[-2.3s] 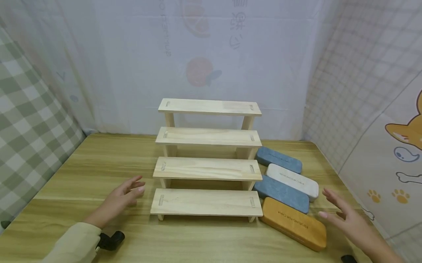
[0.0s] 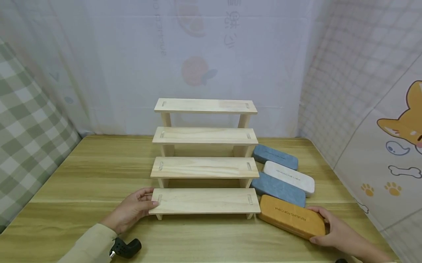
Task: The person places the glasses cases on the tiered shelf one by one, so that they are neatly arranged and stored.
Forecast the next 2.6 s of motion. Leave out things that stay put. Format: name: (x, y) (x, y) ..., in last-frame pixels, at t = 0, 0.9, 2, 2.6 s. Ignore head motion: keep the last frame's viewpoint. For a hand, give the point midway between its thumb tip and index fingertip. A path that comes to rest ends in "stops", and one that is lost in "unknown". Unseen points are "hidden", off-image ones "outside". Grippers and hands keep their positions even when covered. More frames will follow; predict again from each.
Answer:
orange glasses case: (292, 217) (305, 201) (280, 140) (246, 111)
right hand: (314, 224) (331, 207) (303, 145) (268, 114)

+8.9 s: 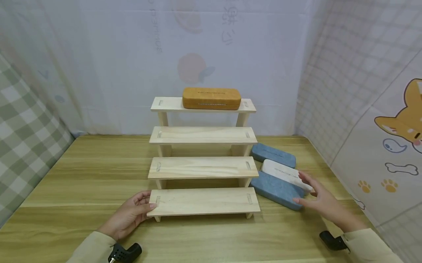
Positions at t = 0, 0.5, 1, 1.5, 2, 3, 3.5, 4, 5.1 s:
blue glasses case: (278, 190) (278, 190) (278, 190) (278, 190) (277, 191) (277, 190) (280, 188) (288, 181) (292, 153)
right hand: (302, 185) (303, 193) (302, 195) (301, 198) (300, 200) (297, 200) (301, 196) (310, 190) (316, 159)

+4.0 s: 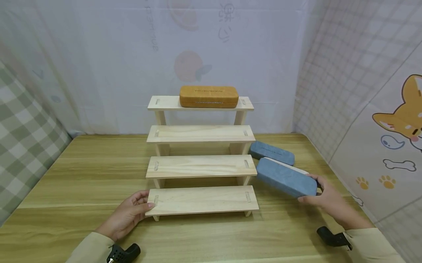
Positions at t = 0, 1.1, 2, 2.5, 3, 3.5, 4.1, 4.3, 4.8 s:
blue glasses case: (287, 179) (290, 151) (247, 131) (232, 126) (221, 126) (213, 128) stops
right hand: (309, 187) (314, 157) (269, 134) (254, 128) (242, 127) (235, 125) stops

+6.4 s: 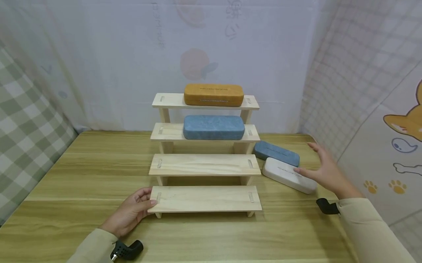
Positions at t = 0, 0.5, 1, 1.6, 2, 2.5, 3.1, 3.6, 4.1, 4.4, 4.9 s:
white glasses case: (289, 175) (289, 175) (289, 175) (289, 175) (294, 174) (294, 174) (296, 171) (305, 165) (307, 159) (309, 159) hidden
right hand: (308, 155) (313, 168) (312, 176) (311, 181) (308, 181) (309, 182) (312, 177) (317, 171) (323, 164) (325, 163) (319, 164)

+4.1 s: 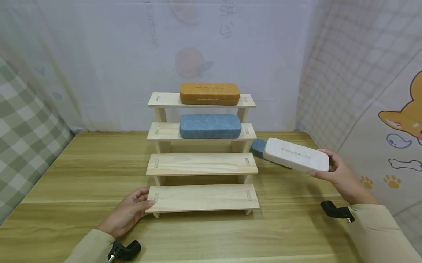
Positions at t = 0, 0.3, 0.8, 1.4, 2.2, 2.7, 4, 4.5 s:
white glasses case: (296, 155) (298, 152) (291, 154) (262, 160) (229, 160) (220, 159) (213, 160) (214, 159)
right hand: (320, 162) (322, 160) (316, 162) (285, 164) (252, 162) (242, 160) (235, 158) (235, 157)

